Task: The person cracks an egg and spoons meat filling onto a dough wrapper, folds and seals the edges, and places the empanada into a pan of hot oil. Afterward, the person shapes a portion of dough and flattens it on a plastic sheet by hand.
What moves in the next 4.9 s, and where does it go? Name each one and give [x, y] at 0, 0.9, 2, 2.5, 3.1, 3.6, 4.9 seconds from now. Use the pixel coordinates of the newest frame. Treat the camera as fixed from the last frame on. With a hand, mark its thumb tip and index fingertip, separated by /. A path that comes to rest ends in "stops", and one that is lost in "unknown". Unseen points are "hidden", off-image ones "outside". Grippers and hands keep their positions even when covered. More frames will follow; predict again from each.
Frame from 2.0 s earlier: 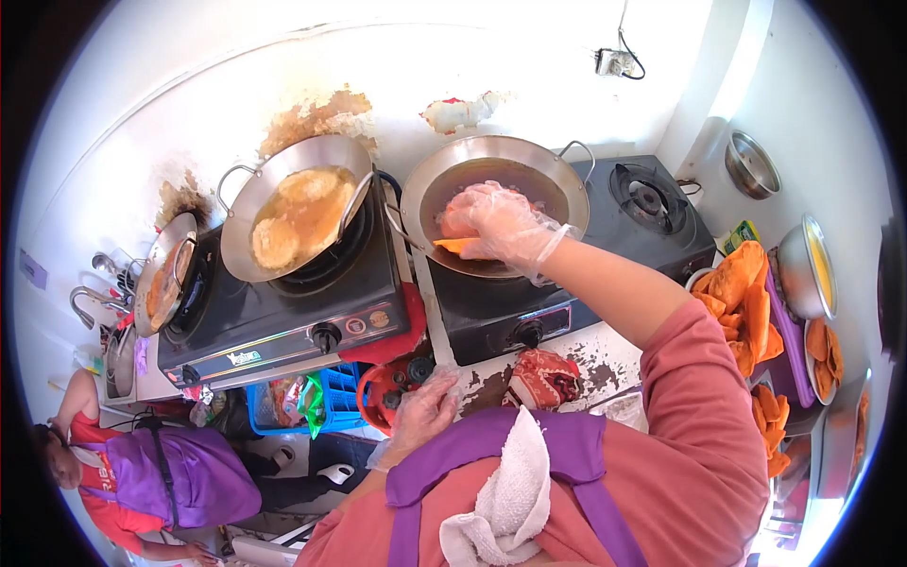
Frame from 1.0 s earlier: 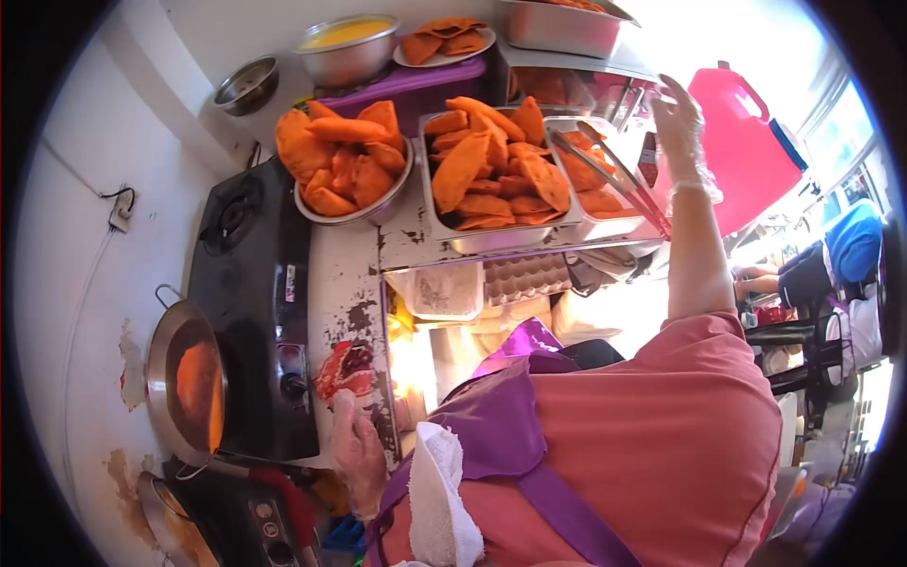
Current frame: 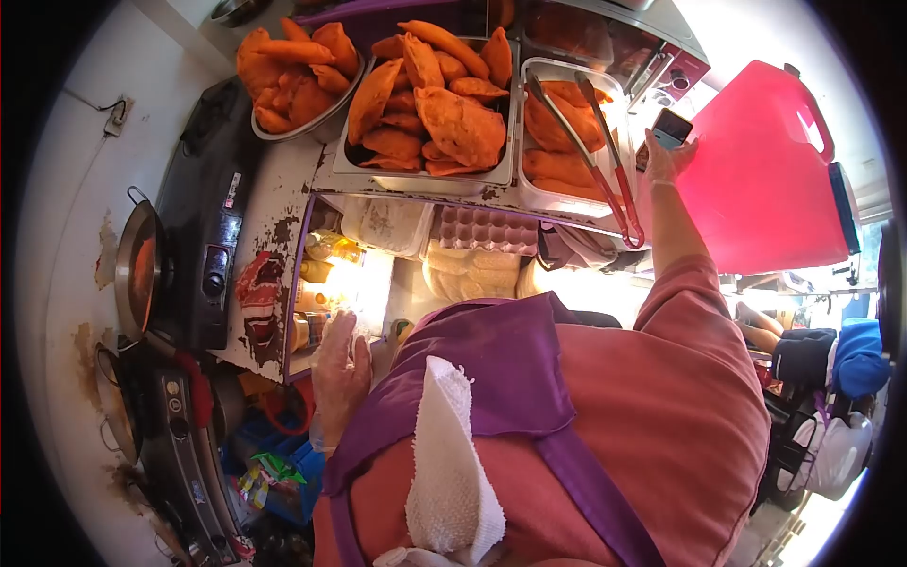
left hand: [358, 339]/[349, 318] [366, 335]/[357, 312] [370, 336]/[362, 313] [401, 296]/[407, 266] [466, 445]/[522, 467] [702, 504]/[711, 515] [699, 486]/[697, 495]
right hand: [645, 128]/[692, 135] [647, 131]/[696, 136] [648, 136]/[696, 144] [674, 223]/[688, 215] [629, 444]/[639, 446] [644, 494]/[653, 497] [609, 550]/[615, 558]

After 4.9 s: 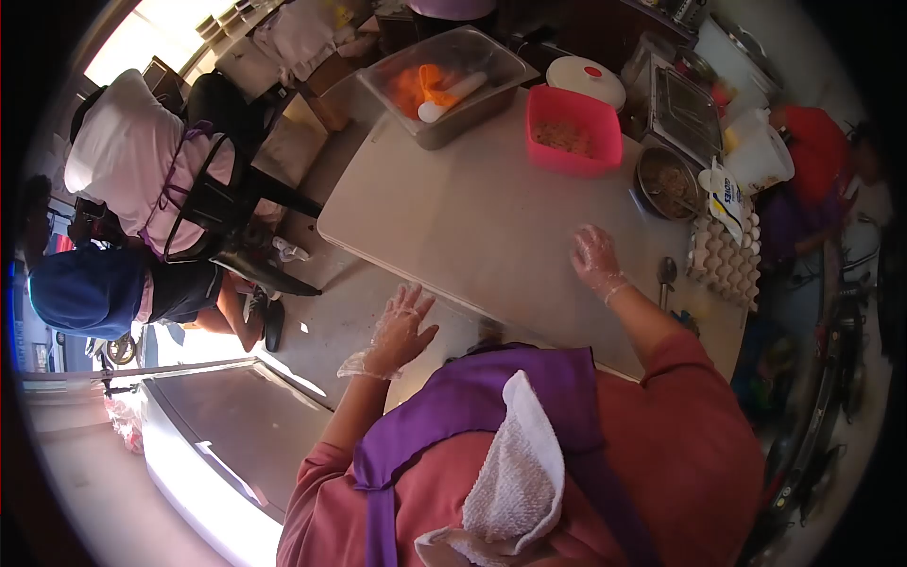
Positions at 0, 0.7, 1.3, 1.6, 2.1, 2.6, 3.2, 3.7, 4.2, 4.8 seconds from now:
orange dough portion: [432, 85] [432, 85] [432, 85] [432, 85] [424, 80] [415, 50] [517, 237] [531, 235] stops
clear plastic bag: [422, 78] [422, 78] [422, 78] [422, 78] [422, 78] [422, 78] [431, 69] [445, 78] [455, 30] [454, 31]
white rolling pin: [453, 96] [453, 96] [453, 96] [453, 96] [453, 96] [453, 96] [453, 96] [459, 84] [456, 48] [453, 48]
left hand: [434, 331]/[430, 302] [467, 284]/[465, 254] [451, 252]/[458, 240] [434, 253]/[446, 236] [367, 233]/[377, 222] [352, 217]/[362, 201] [414, 133]/[399, 73] [435, 119]/[454, 101] [445, 31]/[438, 22] [441, 30]/[433, 24]
right hand: [574, 253]/[571, 232] [552, 185]/[564, 156] [564, 252]/[573, 229] [569, 240]/[575, 229] [442, 96]/[455, 79] [412, 57]/[425, 56] [530, 214]/[524, 220] [536, 188]/[550, 197] [484, 91]/[486, 85] [485, 108]/[487, 104]

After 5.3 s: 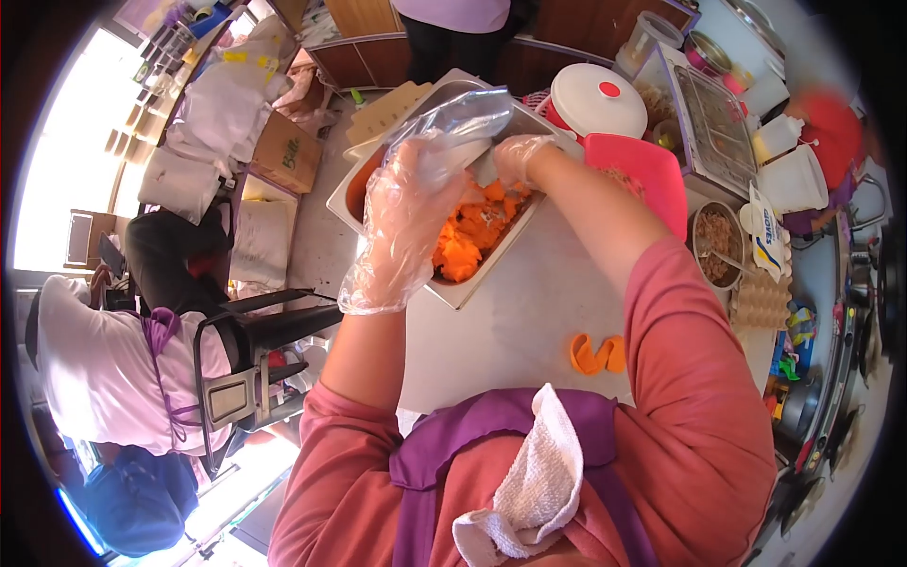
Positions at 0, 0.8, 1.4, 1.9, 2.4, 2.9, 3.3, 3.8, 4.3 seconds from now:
orange dough portion: [597, 354] [588, 352] [598, 350] [583, 350] [577, 352] [570, 348] [570, 348] [582, 358] [582, 358]
clear plastic bag: [456, 125] [475, 205] [463, 209] stops
white rolling pin: [465, 153] [485, 198] [482, 205] stops
left hand: [465, 173]/[441, 148] [497, 262]/[497, 235] [475, 334]/[451, 305] [530, 394]/[556, 374] [519, 393]/[546, 373] [520, 391]/[543, 373] [522, 366]/[534, 347] [511, 366]/[525, 343] [513, 367]/[528, 343]
right hand: [512, 186]/[511, 176] [593, 349]/[597, 337] [566, 348]/[581, 321] [613, 348]/[620, 332] [585, 364]/[595, 351] [560, 352]/[575, 333] [563, 348]/[570, 340] [562, 198]/[567, 201] [515, 190]/[514, 179]

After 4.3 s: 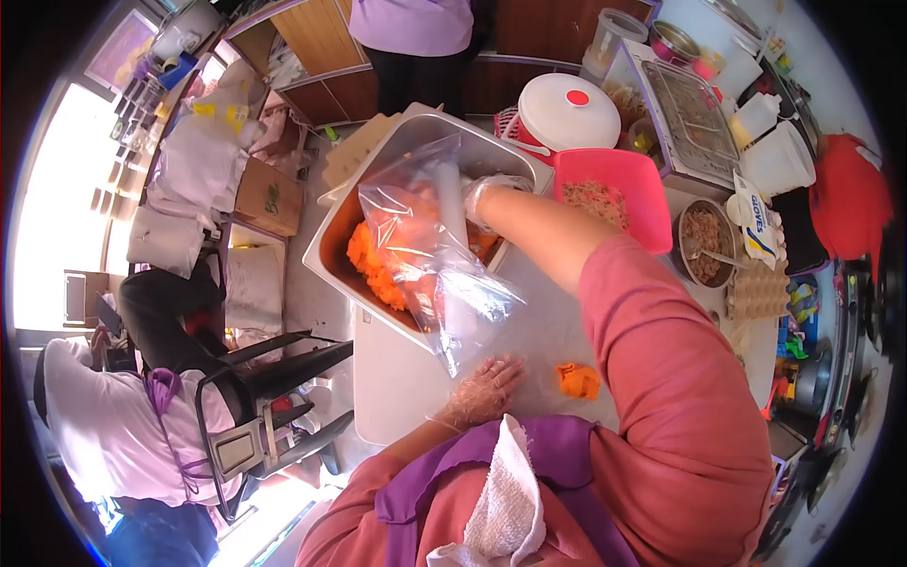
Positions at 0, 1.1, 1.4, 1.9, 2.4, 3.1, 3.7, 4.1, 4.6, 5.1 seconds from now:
orange dough portion: [577, 380] [577, 380] [577, 380] [570, 373] [563, 372] [573, 332] [594, 415] [639, 429] [624, 442] [617, 447]
small orange dough scrap: hidden [475, 195] [550, 240] hidden hidden hidden hidden hidden hidden hidden
left hand: [508, 397]/[521, 372] [508, 400]/[523, 373] [506, 398]/[520, 372] [507, 395]/[522, 373] [506, 395]/[519, 375] [522, 393]/[515, 371] [571, 414]/[599, 391] [635, 421]/[645, 399] [638, 439]/[621, 419] [599, 410]/[595, 415]
right hand: [488, 222]/[487, 209] [490, 209]/[484, 194] [545, 269]/[538, 257] [565, 385]/[569, 362] [553, 377]/[566, 361] [571, 340]/[578, 325] [612, 408]/[592, 398] [655, 423]/[637, 406] [604, 467]/[619, 452] [606, 478]/[616, 463]

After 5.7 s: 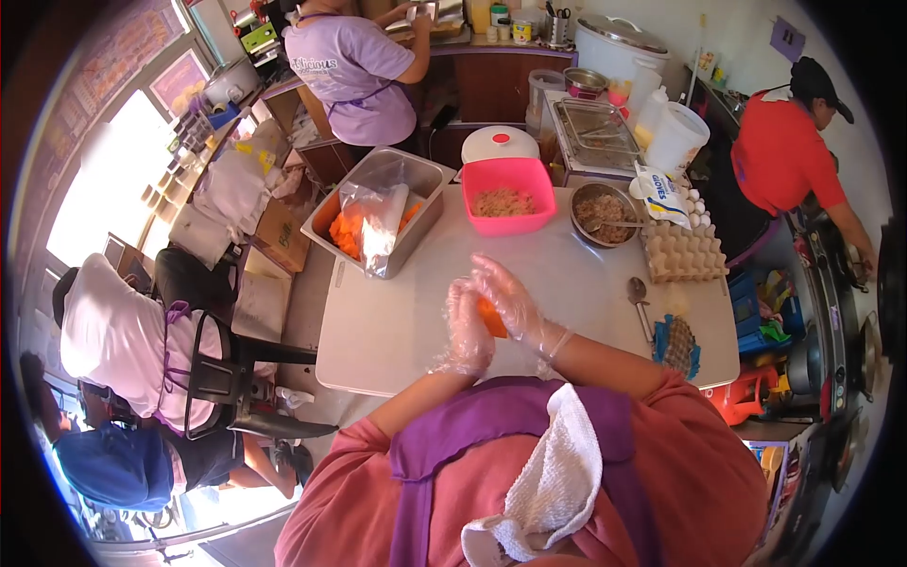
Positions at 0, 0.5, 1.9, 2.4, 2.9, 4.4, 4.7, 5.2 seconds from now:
orange dough portion: [490, 315] [505, 300] [503, 302] [507, 288] [479, 299] [494, 319] [500, 299] [508, 330]
left hand: [467, 284]/[479, 285] [469, 270]/[487, 268] [484, 255]/[500, 262] [469, 252]/[497, 248] [417, 249]/[440, 235] [461, 273]/[471, 280] [484, 270]/[504, 252] [437, 254]/[477, 242]
right hand: [478, 278]/[473, 261] [482, 303]/[483, 292] [483, 302]/[489, 265] [520, 254]/[501, 231] [459, 310]/[459, 267] [464, 308]/[459, 277] [474, 295]/[484, 232] [478, 328]/[487, 316]

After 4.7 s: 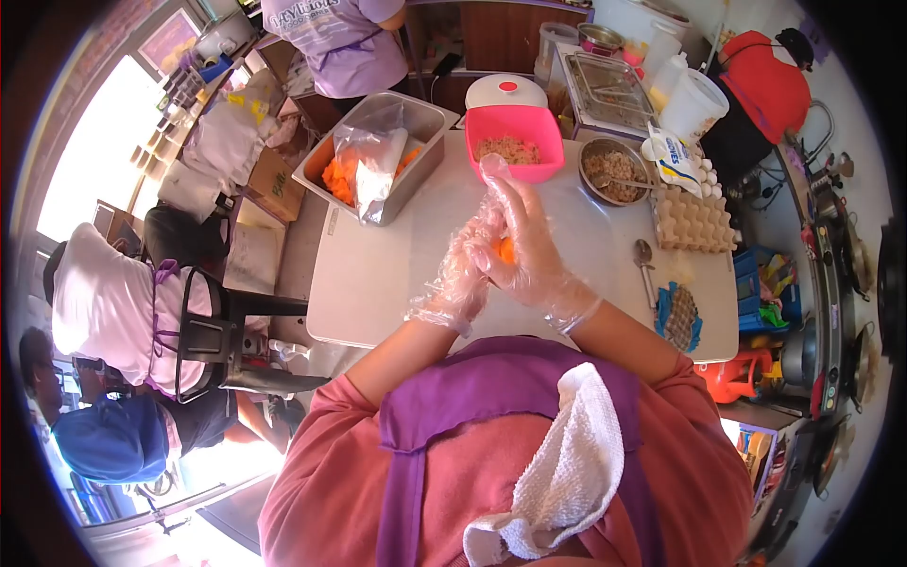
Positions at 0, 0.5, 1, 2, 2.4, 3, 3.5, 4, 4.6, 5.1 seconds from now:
orange dough portion: [506, 251] [513, 286] [487, 243] [525, 258] [492, 260] [494, 267] [499, 254] [493, 274] [497, 268] [512, 262]
left hand: [489, 217]/[512, 200] [437, 199]/[481, 188] [465, 218]/[492, 209] [518, 231]/[522, 227] [455, 214]/[488, 207] [457, 227]/[482, 226] [482, 220]/[502, 217] [467, 222]/[486, 228] [475, 229]/[486, 228] [448, 211]/[497, 196]
right hand: [477, 245]/[492, 176] [480, 282]/[491, 269] [476, 241]/[480, 214] [501, 248]/[517, 196] [472, 251]/[472, 192] [466, 245]/[473, 247] [492, 266]/[493, 220] [474, 267]/[477, 217] [482, 264]/[487, 209] [480, 269]/[491, 217]

